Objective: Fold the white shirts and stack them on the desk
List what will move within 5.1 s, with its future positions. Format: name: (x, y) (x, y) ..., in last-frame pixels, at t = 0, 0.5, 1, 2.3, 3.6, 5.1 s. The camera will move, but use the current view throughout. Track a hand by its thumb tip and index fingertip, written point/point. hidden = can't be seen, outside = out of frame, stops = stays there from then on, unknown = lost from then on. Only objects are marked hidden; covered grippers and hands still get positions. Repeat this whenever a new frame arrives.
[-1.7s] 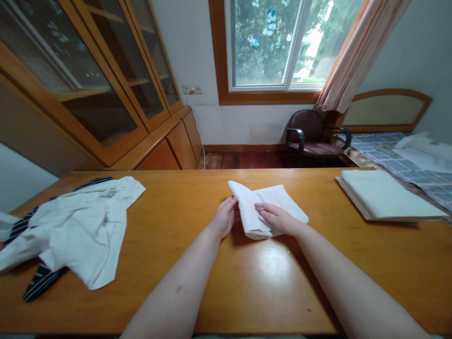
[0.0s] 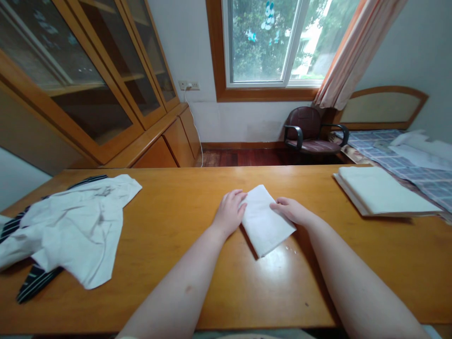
folded white shirt: (266, 220) (267, 224) (267, 224) (266, 232) (262, 227) (263, 232)
left hand: (247, 206)/(249, 197) (273, 246)/(268, 211) (256, 215)/(253, 200) (273, 244)/(259, 208) (275, 258)/(293, 246) (243, 201)/(239, 195)
right hand: (271, 206)/(275, 212) (267, 196)/(271, 204) (268, 194)/(269, 202) (265, 201)/(259, 197) (261, 204)/(256, 196) (268, 196)/(269, 196)

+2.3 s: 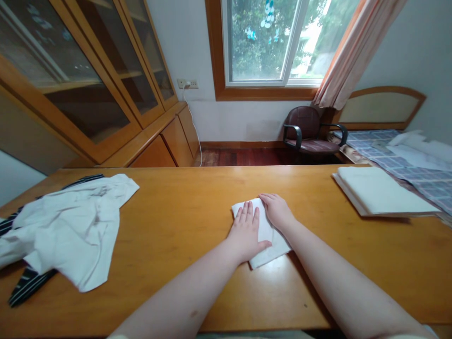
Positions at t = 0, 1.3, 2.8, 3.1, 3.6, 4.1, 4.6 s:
folded white shirt: (264, 233) (260, 228) (261, 233) (262, 233) (258, 221) (254, 219) (258, 253)
left hand: (272, 245)/(257, 209) (274, 259)/(292, 247) (241, 201)/(237, 195) (242, 200)/(239, 194) (243, 201)/(256, 206) (240, 199)/(251, 201) (240, 209)/(248, 207)
right hand: (264, 201)/(258, 197) (260, 204)/(254, 196) (267, 196)/(268, 197) (268, 197)/(259, 204) (271, 194)/(265, 194) (266, 202)/(261, 198) (258, 220)/(252, 220)

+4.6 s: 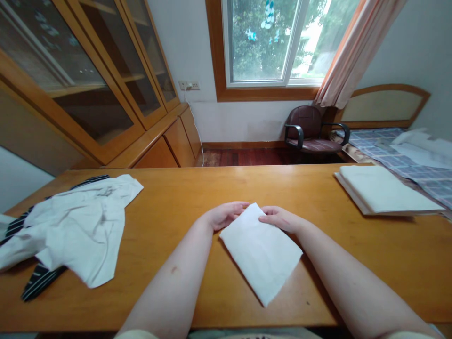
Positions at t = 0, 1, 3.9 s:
folded white shirt: (261, 251) (254, 208) (376, 182)
left hand: (242, 208)/(250, 206) (235, 195)/(233, 185) (232, 196)/(235, 193)
right hand: (260, 218)/(254, 219) (270, 205)/(262, 201) (354, 172)/(375, 166)

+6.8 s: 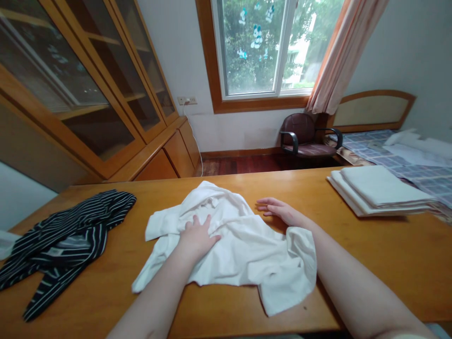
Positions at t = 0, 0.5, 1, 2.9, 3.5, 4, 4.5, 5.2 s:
white long-sleeved collared shirt: (226, 243) (253, 251) (252, 252) (245, 222) (246, 227) (244, 226) (231, 201) (237, 205)
left hand: (219, 235)/(209, 215) (232, 215)/(233, 211) (225, 212)/(229, 207) unknown
right hand: (268, 207)/(261, 203) (264, 203)/(264, 196) (263, 211)/(258, 192) (321, 186)/(326, 178) (268, 209)/(265, 196) (268, 208)/(267, 199) (303, 185)/(304, 184) (277, 186)/(282, 176)

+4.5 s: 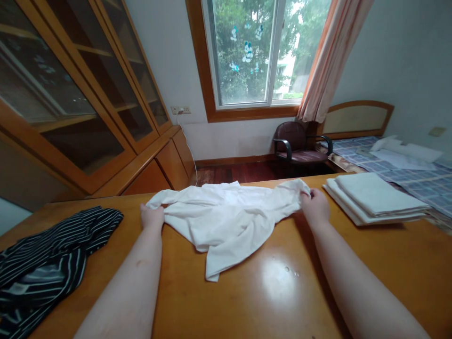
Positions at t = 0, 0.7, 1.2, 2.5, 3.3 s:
white long-sleeved collared shirt: (227, 217) (234, 219) (237, 222) (229, 228) (234, 212)
right hand: (300, 196)/(302, 194) (275, 197)/(279, 186) (274, 196)/(274, 198) (253, 216)/(254, 200) (264, 204)/(264, 206)

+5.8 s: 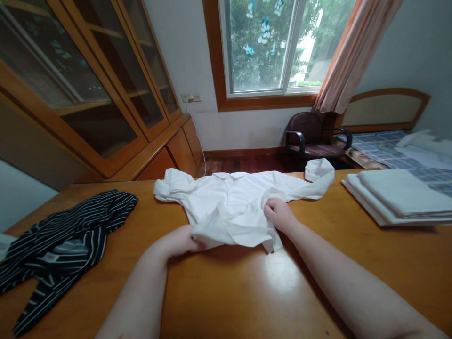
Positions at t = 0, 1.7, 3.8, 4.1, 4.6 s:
white long-sleeved collared shirt: (237, 207) (237, 214) (238, 215) (239, 216) (246, 228)
right hand: (266, 207)/(267, 217) (271, 208)/(281, 207) (297, 209)/(302, 207) (276, 263)/(279, 252) (309, 298)/(322, 302)

